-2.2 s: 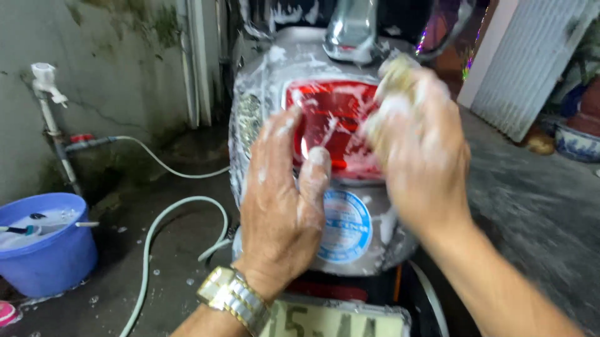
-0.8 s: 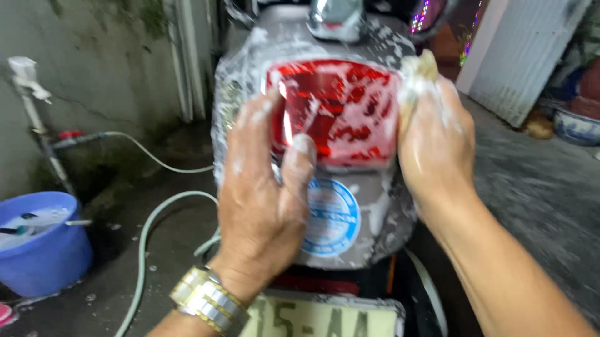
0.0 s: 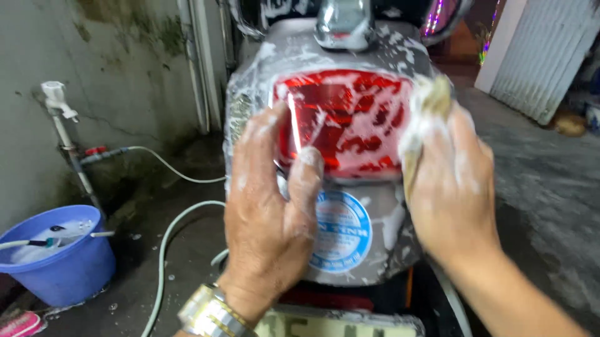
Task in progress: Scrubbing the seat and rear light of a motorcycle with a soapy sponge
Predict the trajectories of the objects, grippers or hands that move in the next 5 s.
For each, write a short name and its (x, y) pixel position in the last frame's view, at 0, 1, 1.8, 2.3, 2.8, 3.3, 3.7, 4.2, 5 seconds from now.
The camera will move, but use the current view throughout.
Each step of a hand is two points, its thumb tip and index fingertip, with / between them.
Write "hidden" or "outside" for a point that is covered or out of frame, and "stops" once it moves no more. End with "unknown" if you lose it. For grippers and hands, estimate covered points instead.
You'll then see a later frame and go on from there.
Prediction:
yellow soapy sponge cloth: (425, 117) (332, 60) (324, 99) (328, 154) (272, 129) (302, 106) (275, 118) (274, 170) (266, 156)
left hand: (305, 155)/(281, 108) (292, 156)/(258, 112) (307, 66)/outside (309, 184)/(267, 70) (277, 132)/(245, 87) (290, 81)/(275, 57) (247, 101)/(258, 86) (254, 152)/(256, 123) (252, 138)/(256, 115)
right hand: (415, 136)/(411, 107) (329, 56)/(327, 75) (324, 130)/outside (333, 83)/(332, 61) (336, 70)/(335, 60) (332, 60)/(327, 56) (326, 72)/(329, 62) (332, 69)/(331, 64) (323, 77)/(324, 66)

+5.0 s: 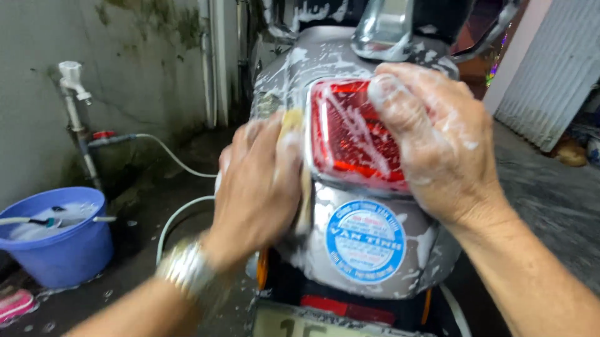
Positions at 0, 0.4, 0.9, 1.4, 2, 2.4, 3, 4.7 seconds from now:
yellow soapy sponge cloth: (298, 159) (301, 132) (294, 114) (292, 128) (292, 137) (297, 193) (299, 201) (359, 159)
left hand: (290, 140)/(290, 116) (290, 109)/(302, 108) (285, 103)/(284, 89) (281, 107)/(281, 138) (290, 139)/(282, 108) (292, 177)/(281, 140) (292, 181)/(282, 142) (403, 21)/outside
right hand: (383, 86)/(372, 75) (372, 91)/(365, 90) (371, 93)/(368, 81) (367, 92)/(364, 86) (372, 94)/(372, 78) (374, 93)/(374, 79) (379, 88)/(376, 74) (392, 84)/(389, 48)

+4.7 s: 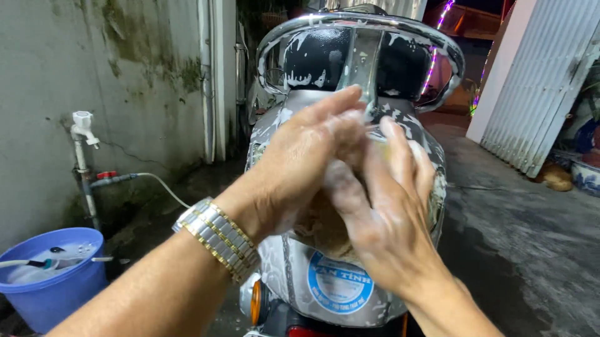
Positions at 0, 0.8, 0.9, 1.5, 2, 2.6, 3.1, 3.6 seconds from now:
yellow soapy sponge cloth: (333, 211) (355, 179) (368, 167) (393, 161) (405, 178) (390, 177) (402, 182) (387, 177)
left hand: (356, 116)/(363, 87) (330, 103)/(352, 137) (333, 116)/(343, 158) (338, 146)/(344, 142) (339, 146)/(344, 144) stops
right hand: (347, 165)/(353, 125) (365, 140)/(365, 118) (372, 157)/(368, 127) (412, 137)/(418, 113) (427, 152)/(426, 130) (398, 155)/(405, 130) (414, 158)/(417, 124) (388, 160)/(381, 144)

